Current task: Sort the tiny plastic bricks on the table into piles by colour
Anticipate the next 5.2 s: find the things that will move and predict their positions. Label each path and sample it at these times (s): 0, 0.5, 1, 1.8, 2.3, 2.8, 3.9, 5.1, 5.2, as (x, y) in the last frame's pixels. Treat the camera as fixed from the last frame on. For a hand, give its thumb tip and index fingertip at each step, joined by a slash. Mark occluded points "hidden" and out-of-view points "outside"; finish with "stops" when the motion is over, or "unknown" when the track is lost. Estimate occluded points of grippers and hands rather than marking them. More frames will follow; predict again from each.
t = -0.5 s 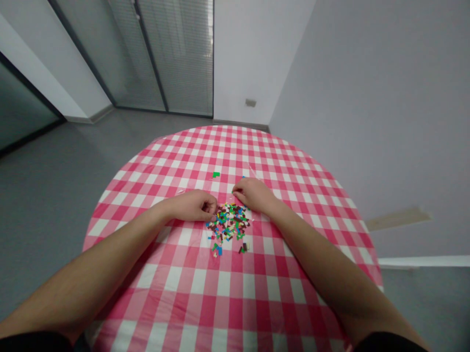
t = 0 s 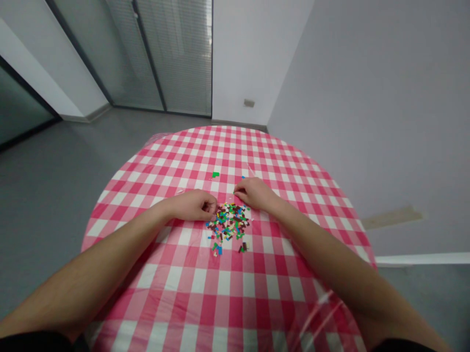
small green brick: (234, 195) (221, 179) (217, 176) stops
left hand: (213, 219)/(206, 217) (213, 219)/(205, 216) (204, 187)/(209, 178) (205, 186)/(210, 171) (205, 186)/(210, 172) (205, 186)/(211, 174) (208, 187)/(212, 186) (211, 208)/(213, 207) (212, 202)/(212, 202)
right hand: (236, 193)/(234, 196) (223, 179)/(221, 181) (218, 177)/(219, 180) (220, 176)/(220, 178) (218, 175)/(219, 179) (223, 175)/(220, 179) (229, 186)/(223, 189) (214, 223)/(213, 224) (212, 204)/(210, 204)

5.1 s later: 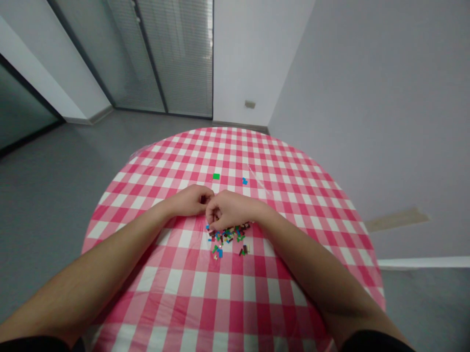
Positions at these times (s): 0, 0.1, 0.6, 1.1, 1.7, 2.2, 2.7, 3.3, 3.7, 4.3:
left hand: (211, 210)/(213, 209) (212, 204)/(212, 204) (210, 190)/(212, 192) (210, 190)/(217, 188) (210, 189)/(214, 190) (209, 189)/(211, 192) (210, 187)/(211, 189) (209, 187)/(212, 187) (210, 189)/(211, 190) (221, 212)/(225, 214)
right hand: (214, 225)/(213, 227) (212, 206)/(210, 206) (222, 186)/(220, 188) (220, 183)/(219, 187) (220, 184)/(218, 189) (219, 185)/(215, 189) (219, 185)/(216, 187) (219, 185)/(217, 186) (235, 171)/(231, 173) (257, 207)/(254, 211)

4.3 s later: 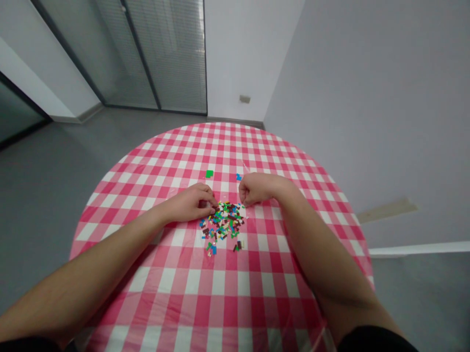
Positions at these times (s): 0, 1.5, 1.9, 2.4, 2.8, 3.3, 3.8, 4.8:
left hand: (214, 209)/(218, 210) (212, 219)/(209, 218) (209, 216)/(209, 219) (211, 217)/(207, 219) (212, 217)/(205, 219) (208, 218)/(204, 220) (209, 223)/(197, 220) (210, 223)/(197, 220)
right hand: (250, 202)/(247, 206) (223, 218)/(228, 217) (219, 222)/(225, 216) (228, 212)/(224, 214) (231, 213)/(223, 216) (226, 217)/(227, 216) (235, 225)/(236, 218) (243, 243)/(239, 243)

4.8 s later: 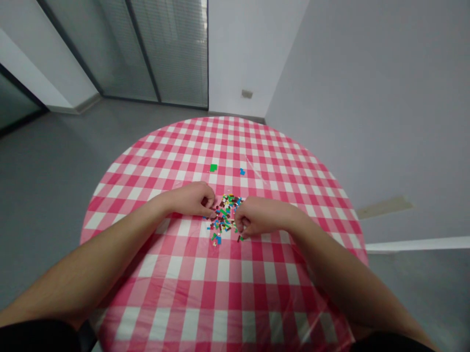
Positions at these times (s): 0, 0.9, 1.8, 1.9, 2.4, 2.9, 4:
tiny green brick: hidden (230, 207) (217, 191) (216, 191) (219, 177) (217, 173) (216, 170)
left hand: (216, 214)/(203, 211) (215, 214)/(203, 211) (218, 199)/(217, 201) stops
right hand: (247, 234)/(244, 234) (237, 211)/(233, 217) (220, 194)/(214, 197) (219, 194)/(214, 197) (222, 176)/(224, 183) (221, 174)/(217, 178) (221, 172)/(217, 176)

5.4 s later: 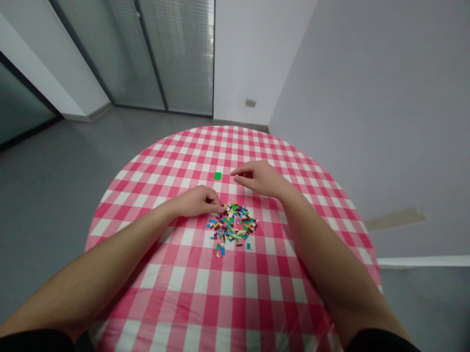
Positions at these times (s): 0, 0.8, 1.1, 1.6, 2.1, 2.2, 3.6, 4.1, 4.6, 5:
left hand: (224, 211)/(220, 214) (224, 211)/(218, 218) (223, 206)/(216, 218) (223, 205)/(214, 216) (224, 205)/(215, 216) (224, 205)/(215, 215) (224, 204)/(215, 215) (224, 204)/(215, 215) (210, 219)/(213, 221) (220, 223)/(217, 226)
right hand: (235, 176)/(229, 176) (250, 189)/(244, 187) (251, 186)/(247, 179) (247, 186)/(246, 178) (249, 184)/(247, 177) (249, 184)/(247, 177) (251, 185)/(243, 185) (253, 184)/(247, 188) (239, 207)/(237, 210) (242, 203)/(238, 207)

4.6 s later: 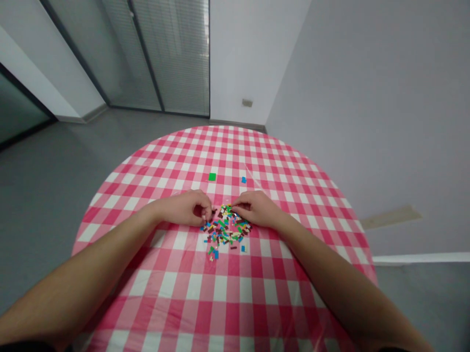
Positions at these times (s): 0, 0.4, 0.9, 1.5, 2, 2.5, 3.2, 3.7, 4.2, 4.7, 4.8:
tiny blue brick: hidden hidden (213, 226) (226, 209) (238, 192) (250, 186) (246, 181) stops
left hand: (203, 221)/(205, 224) (213, 225)/(210, 229) (214, 224)/(211, 229) (223, 209)/(223, 212) (221, 201)/(223, 204) (218, 202)/(220, 204) stops
right hand: (233, 208)/(231, 212) (236, 204)/(233, 208) (237, 201)/(232, 204) (227, 213)/(224, 212) (240, 195)/(236, 195) (251, 187)/(251, 188) (250, 187)/(247, 180) (250, 186)/(246, 180) (250, 183)/(247, 178) stops

